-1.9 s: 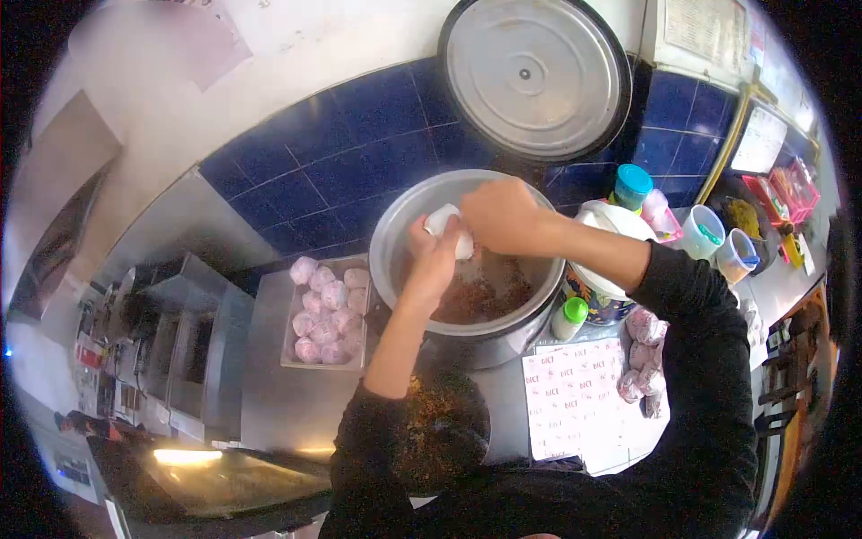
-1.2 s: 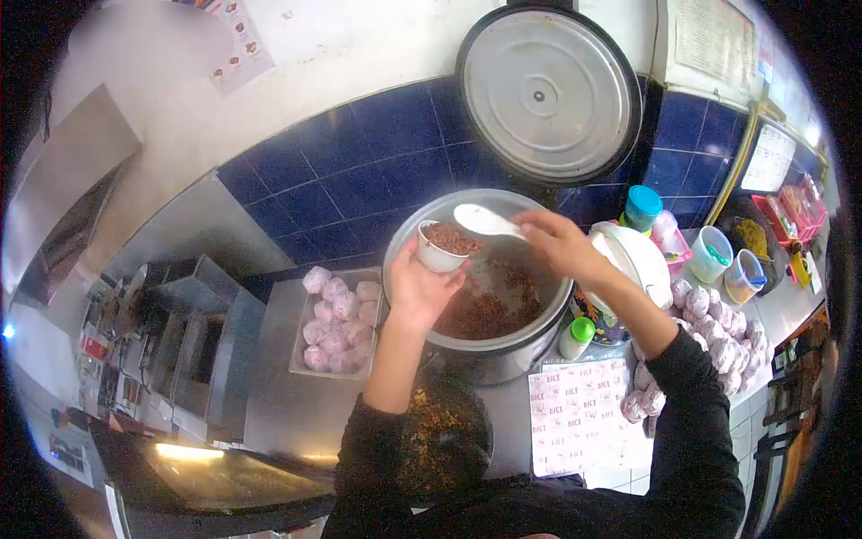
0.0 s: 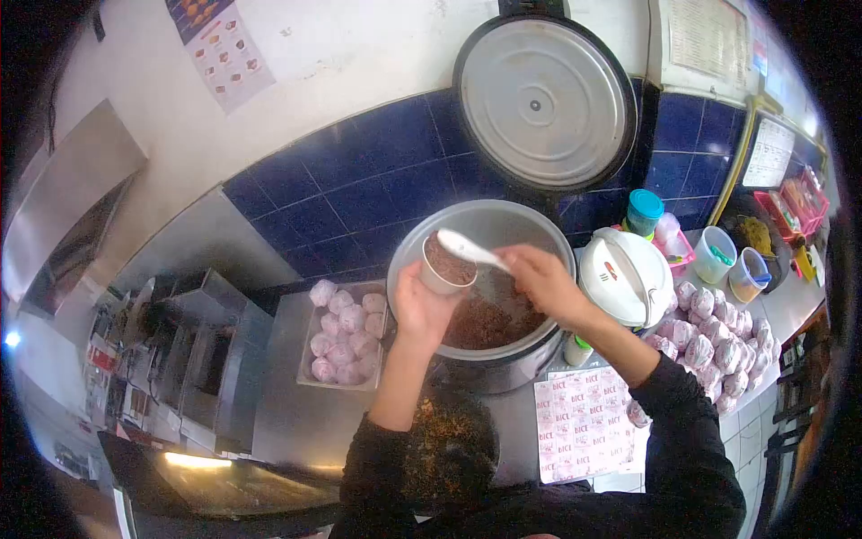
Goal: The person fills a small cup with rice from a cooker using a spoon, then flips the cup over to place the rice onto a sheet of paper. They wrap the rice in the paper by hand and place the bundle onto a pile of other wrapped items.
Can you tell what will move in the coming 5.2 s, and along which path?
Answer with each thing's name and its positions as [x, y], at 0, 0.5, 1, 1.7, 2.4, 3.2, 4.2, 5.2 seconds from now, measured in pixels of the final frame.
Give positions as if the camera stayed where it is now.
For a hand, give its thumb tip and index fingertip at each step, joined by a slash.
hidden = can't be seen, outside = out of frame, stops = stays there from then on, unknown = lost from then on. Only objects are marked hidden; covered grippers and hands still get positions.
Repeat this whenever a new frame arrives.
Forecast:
small white cup: [447, 265] [441, 270] [450, 281] [383, 322] [408, 302] [441, 279] [429, 273] [453, 292]
white plastic rice spoon: [477, 252] [469, 267] [477, 242] [491, 295] [488, 270] [487, 250] [503, 260] [472, 244]
portion of red rice: [448, 261] [451, 270] [454, 278] [384, 321] [414, 297] [447, 271] [430, 262] [458, 289]
left hand: [415, 255]/[441, 238] [412, 254]/[437, 240] [420, 262]/[452, 252] [360, 322]/[377, 301] [378, 295]/[402, 277] [411, 267]/[434, 255] [398, 265]/[419, 246] [424, 271]/[454, 258]
right hand: [508, 255]/[496, 256] [500, 274]/[493, 264] [506, 244]/[495, 233] [498, 278]/[497, 277] [504, 257]/[506, 257] [517, 258]/[505, 248] [530, 273]/[518, 263] [504, 248]/[491, 243]

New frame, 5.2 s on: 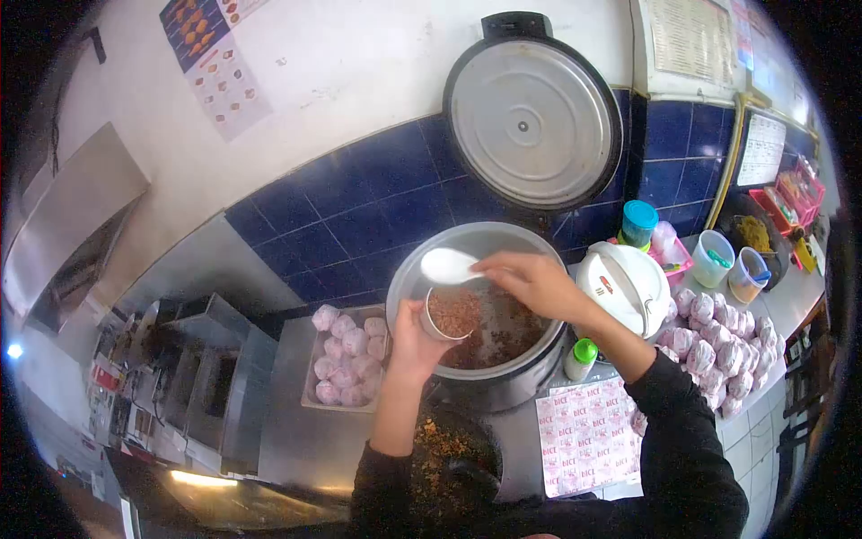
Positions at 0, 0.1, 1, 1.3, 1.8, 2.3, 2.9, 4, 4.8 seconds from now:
small white cup: [448, 314] [449, 315] [428, 308] [438, 305] [442, 314] [424, 305] [435, 302] [431, 316] [458, 430]
white plastic rice spoon: [463, 268] [468, 275] [499, 288] [461, 286] [455, 306] [505, 285] [506, 273] [463, 259] [475, 288]
portion of red rice: [453, 311] [453, 312] [428, 303] [438, 305] [446, 318] [425, 298] [437, 296] [436, 308] [463, 432]
left hand: [419, 295]/[449, 281] [419, 295]/[449, 284] [397, 300]/[427, 282] [406, 295]/[432, 275] [413, 299]/[441, 281] [395, 301]/[424, 284] [403, 294]/[430, 276] [398, 310]/[430, 294] [417, 425]/[451, 403]
right hand: [494, 270]/[482, 266] [495, 278]/[485, 273] [517, 292]/[513, 288] [497, 289]/[484, 281] [487, 304]/[476, 303] [523, 293]/[517, 287] [529, 285]/[524, 275] [496, 271]/[481, 269] [496, 283]/[503, 271]

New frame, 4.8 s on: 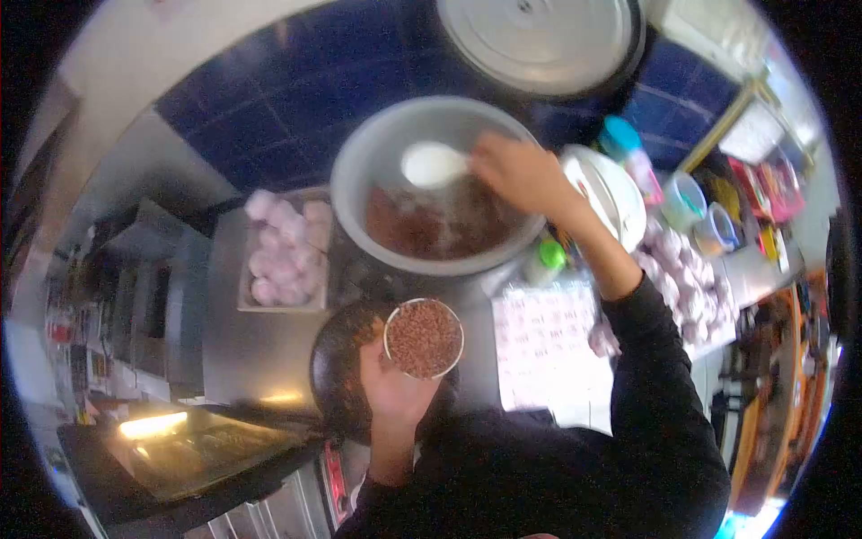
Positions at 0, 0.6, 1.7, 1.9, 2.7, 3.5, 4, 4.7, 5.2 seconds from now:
small white cup: [423, 338] [553, 342] [530, 358] [508, 363] [495, 360] stops
white plastic rice spoon: [448, 164] [628, 331] [625, 341] [618, 336] [552, 342] [422, 346] stops
portion of red rice: [423, 338] hidden [541, 345] stops
left hand: [373, 331]/[412, 303] [560, 347]/[554, 329] [543, 365]/[515, 330] [523, 365]/[485, 340] [568, 446]/[556, 402] [550, 437]/[548, 422] [501, 377]/[496, 374] [531, 406]/[534, 388] [530, 405]/[532, 390]
right hand: [476, 161]/[483, 149] [646, 342]/[636, 354] [644, 353]/[633, 362] [637, 349]/[627, 359] [576, 357]/[574, 353] [548, 337]/[547, 326] [576, 386]/[577, 378] [594, 394]/[595, 387] [598, 392]/[598, 386]

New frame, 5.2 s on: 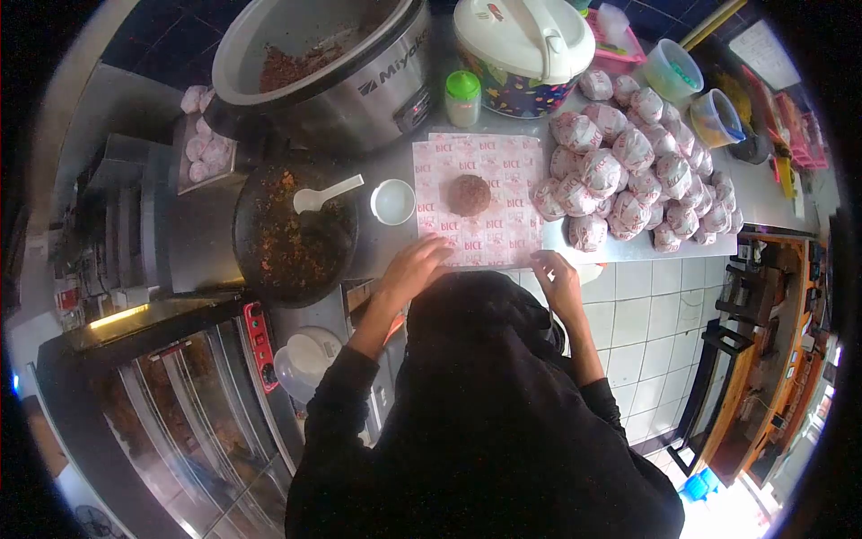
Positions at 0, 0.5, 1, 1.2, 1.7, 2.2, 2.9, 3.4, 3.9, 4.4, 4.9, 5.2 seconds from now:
portion of red rice: [467, 195] [467, 195] [467, 195] [467, 195] [467, 195] [467, 195] [467, 195] [467, 195] [468, 196] [469, 207] stops
left hand: [447, 265]/[449, 246] [447, 261]/[450, 249] [444, 248]/[440, 244] [444, 250]/[442, 244] [446, 257]/[445, 246] [449, 263]/[447, 247] [448, 258]/[447, 247] [446, 252]/[446, 247] [476, 250]/[481, 239] [475, 265]/[481, 254] [479, 271]/[482, 262] [481, 271]/[483, 263]
right hand: [535, 260]/[537, 253] [532, 257]/[534, 250] [509, 251]/[510, 242] [507, 251]/[509, 245] [507, 254]/[507, 251] [507, 254]/[506, 251] [507, 254]/[507, 251] [503, 251]/[504, 242] [503, 255]/[506, 244] [480, 290]/[477, 281] [479, 177]/[480, 145] [479, 179]/[479, 139]

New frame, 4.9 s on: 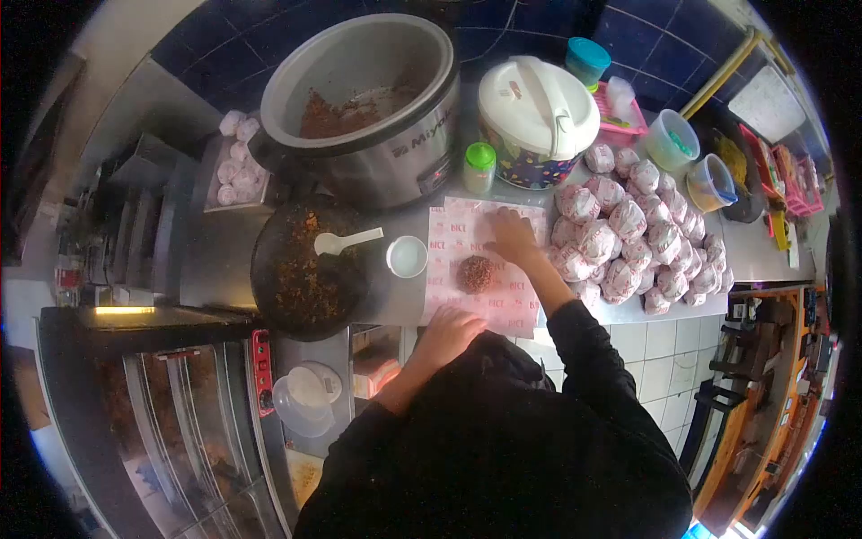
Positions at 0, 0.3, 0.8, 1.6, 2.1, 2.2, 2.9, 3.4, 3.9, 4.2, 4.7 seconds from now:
left hand: [479, 326]/[483, 318] [481, 326]/[483, 320] [482, 321]/[481, 315] [471, 276]/[475, 266] [450, 267]/[456, 256] [448, 266]/[456, 255] [459, 269]/[464, 253] [455, 276]/[454, 261] [452, 277]/[453, 270] [450, 264]/[453, 254] [458, 277]/[461, 262]
right hand: [486, 241]/[490, 211] [486, 243]/[489, 206] [493, 245]/[492, 238] [497, 272]/[499, 268] [507, 270]/[513, 257] [506, 270]/[509, 257] [509, 265]/[512, 258] [506, 274]/[507, 260] [504, 284]/[505, 278] [506, 270]/[507, 252] [502, 284]/[501, 270]

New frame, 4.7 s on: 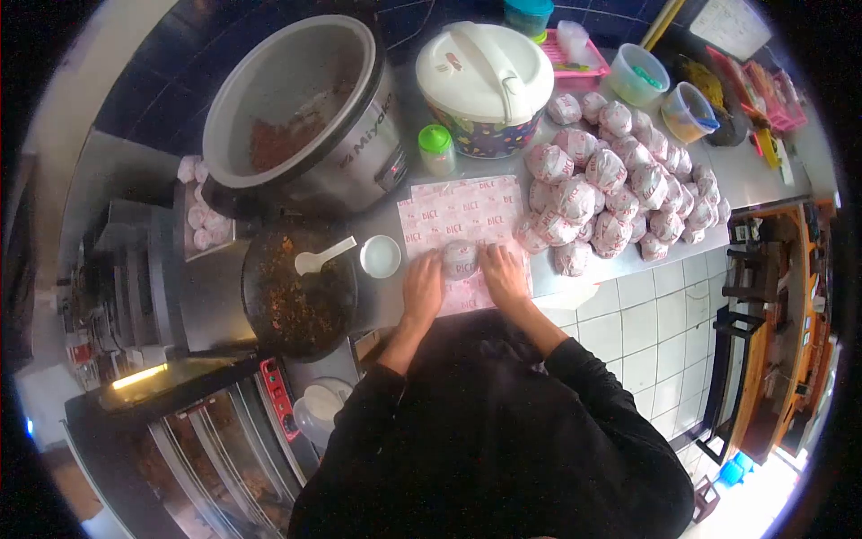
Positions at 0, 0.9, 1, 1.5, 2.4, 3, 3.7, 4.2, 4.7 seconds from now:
small white cup: [380, 256] [380, 256] [380, 256] [380, 256] [380, 256] [382, 255] [372, 249] [294, 295] [247, 288]
white plastic rice spoon: [322, 257] [322, 257] [322, 257] [322, 257] [322, 257] [322, 257] [322, 257] [315, 259] [261, 119]
pink printed wrapping paper sheet: [459, 260] [481, 261] [491, 263] [608, 266] [688, 169] hidden hidden hidden hidden
left hand: [441, 267]/[440, 251] [464, 264]/[469, 255] [476, 266]/[478, 255] [594, 277]/[601, 239] [427, 294]/[398, 297] [405, 257]/[361, 259] [383, 269]/[350, 236] [295, 302]/[292, 283] [229, 307]/[242, 274]
right hand: [486, 263]/[483, 250] [500, 245]/[492, 240] [509, 241]/[499, 236] [614, 247]/[609, 241] [693, 148]/[695, 154] [495, 220]/[496, 211] [391, 235]/[392, 215] [339, 251]/[329, 237] [293, 101]/[278, 100]

